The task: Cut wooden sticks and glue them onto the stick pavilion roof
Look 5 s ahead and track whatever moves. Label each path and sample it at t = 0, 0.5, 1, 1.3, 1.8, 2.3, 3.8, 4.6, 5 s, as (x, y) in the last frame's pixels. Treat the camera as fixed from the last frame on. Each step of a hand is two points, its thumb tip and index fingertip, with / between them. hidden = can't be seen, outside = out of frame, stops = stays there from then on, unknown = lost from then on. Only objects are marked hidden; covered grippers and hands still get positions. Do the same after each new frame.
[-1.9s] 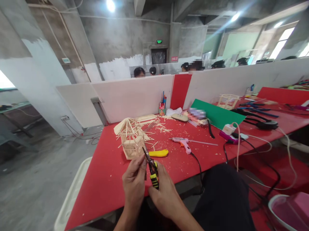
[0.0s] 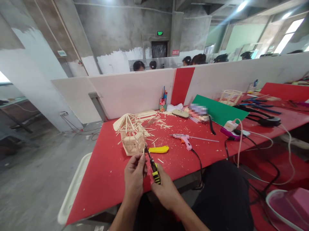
yellow and black cutting pliers: (154, 169) (154, 168) (163, 163) (163, 164) (171, 157) (177, 154) (169, 156) stops
thin wooden stick: (143, 153) (146, 157) (144, 154) (146, 161) (144, 157) (145, 155) (122, 126) stops
left hand: (146, 155)/(145, 157) (148, 159)/(147, 157) (146, 156)/(146, 158) (145, 154)/(143, 156) (146, 156)/(145, 158) (148, 157)/(146, 158) (118, 135)/(125, 140) (121, 134)/(123, 138) (121, 134)/(124, 138)
right hand: (154, 184)/(149, 168) (156, 185)/(153, 174) (154, 172)/(154, 165) (151, 169)/(154, 164) (166, 164)/(170, 155) (177, 160)/(184, 150) (126, 114)/(127, 117) (123, 116)/(122, 118) (124, 115)/(123, 117)

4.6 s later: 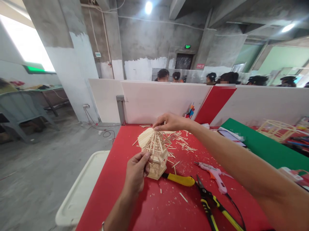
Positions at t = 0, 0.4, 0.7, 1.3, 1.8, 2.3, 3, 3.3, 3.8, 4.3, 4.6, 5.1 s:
thin wooden stick: (153, 144) (153, 143) (154, 143) (154, 143) (154, 143) (154, 143) (154, 143) (154, 143) (154, 143) (150, 144) (157, 155) (186, 184)
left hand: (151, 152)/(151, 156) (152, 152)/(153, 157) (153, 152)/(153, 157) (153, 153)/(153, 157) (153, 153)/(153, 156) (153, 153)/(153, 157) (153, 153)/(153, 157) (153, 153)/(153, 156) (153, 153)/(153, 157) (148, 156)/(149, 163) (159, 167)/(161, 175) (187, 189)/(189, 200)
right hand: (156, 130)/(152, 131) (157, 129)/(153, 130) (156, 129)/(153, 130) (156, 128)/(152, 129) (156, 130)/(152, 129) (156, 130)/(152, 129) (156, 131)/(152, 130) (157, 130)/(153, 130) (156, 130)/(153, 130) (154, 132)/(152, 132) (160, 147)/(158, 148) (189, 179)/(185, 178)

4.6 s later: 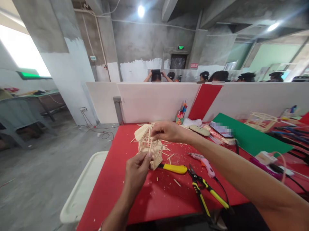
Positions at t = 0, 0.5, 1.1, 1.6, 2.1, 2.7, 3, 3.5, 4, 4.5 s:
yellow and black cutting pliers: (199, 184) (199, 184) (205, 181) (198, 193) (193, 190) (194, 193) (195, 193) (196, 197) stops
thin wooden stick: (150, 145) (174, 166) (179, 165) (184, 168) (186, 170) (187, 173) (189, 174) (190, 177) stops
left hand: (152, 154)/(154, 162) (175, 169)/(177, 179) (181, 169)/(181, 173) (183, 169)/(185, 177) (185, 173)/(186, 185) (187, 177)/(184, 188) (192, 179)/(186, 185) (192, 183)/(189, 187) (189, 182)/(186, 187) (190, 184)/(186, 189)
right hand: (153, 139)/(151, 139) (176, 162)/(173, 161) (218, 203)/(210, 182) (214, 220)/(197, 182) (210, 216)/(196, 183) (205, 215)/(193, 182) (207, 216)/(194, 182) (209, 217)/(194, 182) (208, 217)/(193, 182) (211, 220)/(193, 188)

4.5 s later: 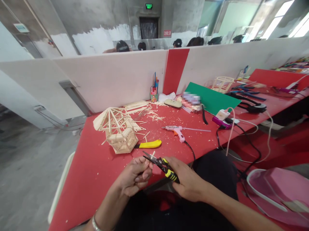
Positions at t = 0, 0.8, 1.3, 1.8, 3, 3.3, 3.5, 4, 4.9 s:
yellow and black cutting pliers: (166, 168) (169, 146) (165, 143) (168, 144) stops
yellow utility knife: (149, 144) (149, 144) (149, 144) (146, 151) (194, 134) (149, 181) (146, 184) (145, 188) (200, 146)
thin wooden stick: (152, 157) (143, 156) (135, 158) (127, 162) (114, 186) (128, 172) (129, 176) (128, 182) (92, 203)
left hand: (152, 163)/(151, 168) (146, 153)/(145, 156) (138, 153)/(138, 156) (128, 161)/(130, 162) (122, 184)/(124, 184) (130, 176)/(132, 171) (129, 181)/(132, 176) (128, 186)/(131, 182) (94, 211)/(99, 203)
right hand: (176, 182)/(162, 161) (173, 161)/(167, 157) (165, 149)/(168, 138) (151, 151)/(150, 151) (189, 141)/(187, 129) (154, 186)/(146, 171) (153, 190)/(145, 175) (152, 193)/(146, 179) (146, 195)/(142, 175)

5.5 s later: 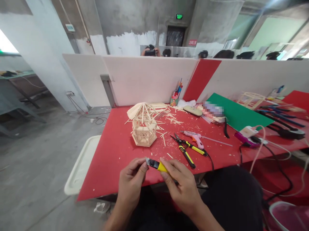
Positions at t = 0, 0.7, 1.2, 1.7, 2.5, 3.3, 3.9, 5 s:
yellow utility knife: (161, 167) (172, 154) (169, 155) stops
thin wooden stick: (147, 160) (146, 148) (139, 126) (140, 119) stops
left hand: (147, 163)/(148, 161) (147, 151)/(145, 150) (140, 126)/(138, 135) (139, 125)/(140, 131) (138, 119)/(137, 125) (140, 119)/(139, 123) stops
right hand: (165, 174)/(160, 159) (178, 150)/(177, 144) (160, 140)/(157, 140) (142, 111)/(140, 118) (141, 116)/(137, 110) (140, 115)/(138, 110) (141, 115)/(138, 110) (143, 116)/(138, 109)

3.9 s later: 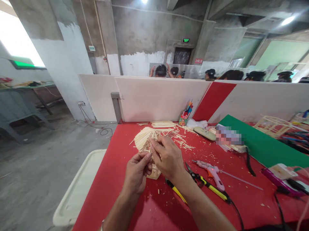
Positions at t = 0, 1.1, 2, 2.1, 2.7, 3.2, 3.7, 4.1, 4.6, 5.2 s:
yellow and black cutting pliers: (199, 180) (199, 180) (199, 180) (199, 180) (199, 180) (199, 180) (197, 181) (217, 200) (187, 202) (186, 201)
thin wooden stick: (150, 150) (151, 149) (183, 196) (183, 195) (189, 203) (180, 192) (183, 190) (187, 183) (198, 186) (201, 190)
left hand: (152, 154)/(150, 156) (151, 153)/(151, 155) (186, 210)/(182, 215) (193, 212)/(187, 216) (196, 204)/(193, 206) (184, 193)/(184, 193) (188, 194)/(185, 190) (192, 187)/(184, 182) (204, 191)/(192, 181) (209, 196)/(196, 187)
right hand: (153, 146)/(149, 139) (156, 147)/(149, 138) (187, 191)/(187, 208) (185, 194)/(186, 209) (194, 202)/(186, 206) (202, 193)/(211, 179) (209, 202)/(208, 177) (241, 209)/(206, 196) outside/(206, 194) outside/(209, 197)

